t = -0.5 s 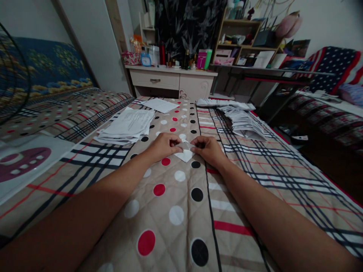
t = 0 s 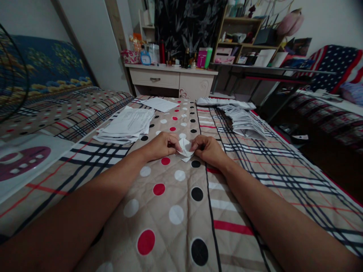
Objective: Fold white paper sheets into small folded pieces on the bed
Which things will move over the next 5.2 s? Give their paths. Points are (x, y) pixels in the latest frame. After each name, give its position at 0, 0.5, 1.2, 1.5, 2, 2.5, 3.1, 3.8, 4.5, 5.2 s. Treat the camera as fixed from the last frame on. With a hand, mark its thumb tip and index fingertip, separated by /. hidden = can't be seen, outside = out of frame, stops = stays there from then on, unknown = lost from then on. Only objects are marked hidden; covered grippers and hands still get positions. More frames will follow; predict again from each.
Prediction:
small folded white paper: (185, 149) (184, 150) (184, 151) (184, 151) (184, 148) (185, 146) (186, 140) (189, 133) (188, 144) (186, 154)
left hand: (178, 152)/(182, 153) (177, 153)/(182, 154) (177, 153)/(180, 156) (177, 154)/(179, 157) (183, 159)/(179, 141) (183, 153)/(177, 149) (176, 141)/(180, 133) (182, 134)/(183, 135) (187, 144)/(183, 135) (179, 151)/(183, 153)
right hand: (197, 152)/(191, 151) (197, 153)/(191, 151) (194, 154)/(190, 156) (193, 155)/(192, 157) (188, 156)/(189, 140) (188, 152)/(195, 153) (194, 142)/(197, 137) (198, 130)/(201, 127) (192, 141)/(191, 139) (197, 153)/(189, 154)

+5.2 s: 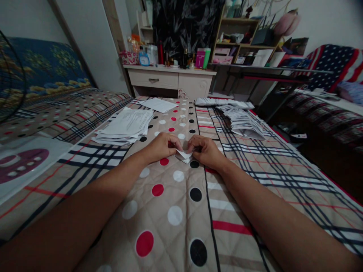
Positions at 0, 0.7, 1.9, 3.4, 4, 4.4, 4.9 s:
small folded white paper: (184, 154) (185, 156) (184, 156) (185, 158) (182, 153) (186, 143) (184, 144)
left hand: (178, 152)/(182, 153) (181, 154)/(187, 155) (181, 155)/(185, 155) (181, 158)/(183, 160) (185, 156)/(178, 152) (185, 144)/(178, 143) (189, 140)/(184, 142)
right hand: (196, 153)/(188, 154) (196, 154)/(191, 157) (193, 156)/(186, 156) (195, 156)/(188, 162) (195, 157)/(190, 154) (189, 142)/(189, 143) (189, 142)/(190, 148)

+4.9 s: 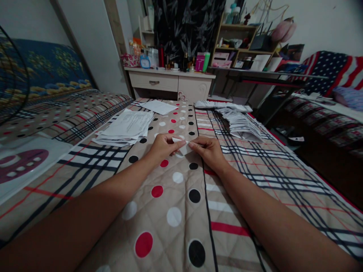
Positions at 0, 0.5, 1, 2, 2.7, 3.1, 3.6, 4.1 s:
small folded white paper: (184, 146) (185, 150) (184, 145) (180, 138) (181, 137) (179, 140) (184, 146) (190, 145)
left hand: (189, 142)/(184, 144) (186, 145)/(186, 147) (180, 136)/(179, 141) (185, 135)/(184, 137) (184, 139)/(186, 135) (184, 143)/(186, 137) (182, 146)/(184, 147) (188, 144)/(191, 133)
right hand: (188, 144)/(189, 149) (189, 145)/(190, 150) (192, 141)/(196, 147) (188, 149)/(187, 151) (188, 147)/(188, 149) (185, 151)/(184, 153) (189, 143)/(191, 146) (195, 143)/(195, 147)

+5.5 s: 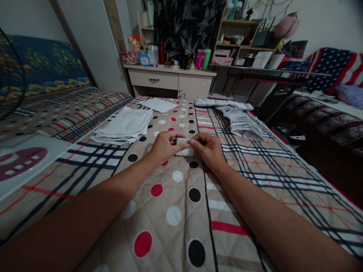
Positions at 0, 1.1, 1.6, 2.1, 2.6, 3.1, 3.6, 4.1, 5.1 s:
small folded white paper: (184, 147) (180, 141) (185, 138) (186, 141) (187, 143) stops
left hand: (192, 147)/(187, 140) (181, 130)/(181, 140) (186, 138)/(183, 139) (186, 137)/(187, 139) (185, 141)/(188, 143) (171, 139)/(180, 138) (181, 150)/(177, 147) (178, 145)/(173, 145) (184, 148)/(183, 143)
right hand: (189, 141)/(191, 145) (182, 143)/(191, 154) (182, 144)/(189, 151) (188, 140)/(190, 143) (190, 143)/(190, 144) (199, 141)/(195, 140) (198, 141)/(195, 145) (186, 147)/(194, 147) (185, 147)/(188, 144)

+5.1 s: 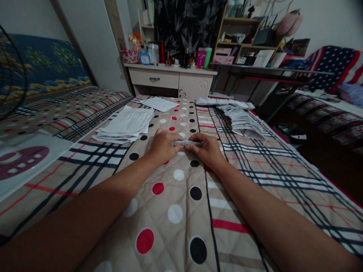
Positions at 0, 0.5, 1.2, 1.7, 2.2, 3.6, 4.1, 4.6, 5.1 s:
small folded white paper: (186, 143) (187, 141) (186, 142) (184, 141) (184, 141) (185, 131) (185, 134) (185, 140) (186, 145)
left hand: (185, 146)/(184, 142) (182, 144)/(184, 139) (186, 146)/(185, 147) (185, 144)/(183, 138) (184, 143)/(181, 134) (183, 125)/(185, 135) (179, 125)/(177, 131) (177, 138)/(181, 133) (191, 146)/(193, 141)
right hand: (186, 146)/(189, 142) (192, 145)/(192, 141) (188, 144)/(188, 146) (188, 143)/(191, 146) (188, 145)/(192, 144) (192, 133)/(191, 142) (190, 134)/(191, 136) (195, 139)/(192, 138) (196, 142)/(194, 142)

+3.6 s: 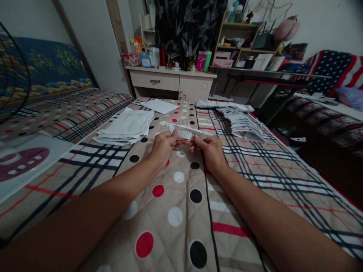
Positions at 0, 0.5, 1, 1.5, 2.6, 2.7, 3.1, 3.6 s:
small folded white paper: (185, 134) (185, 137) (185, 142) (186, 147) hidden hidden (250, 135) (250, 135)
left hand: (184, 128)/(185, 137) (179, 127)/(177, 133) (177, 140)/(181, 135) (191, 149)/(193, 144) (186, 147)/(190, 148) (186, 147)/(190, 148) (160, 130)/(163, 124) (145, 135)/(142, 123)
right hand: (192, 135)/(191, 144) (190, 136)/(191, 139) (195, 142)/(192, 140) (196, 144)/(194, 145) unknown

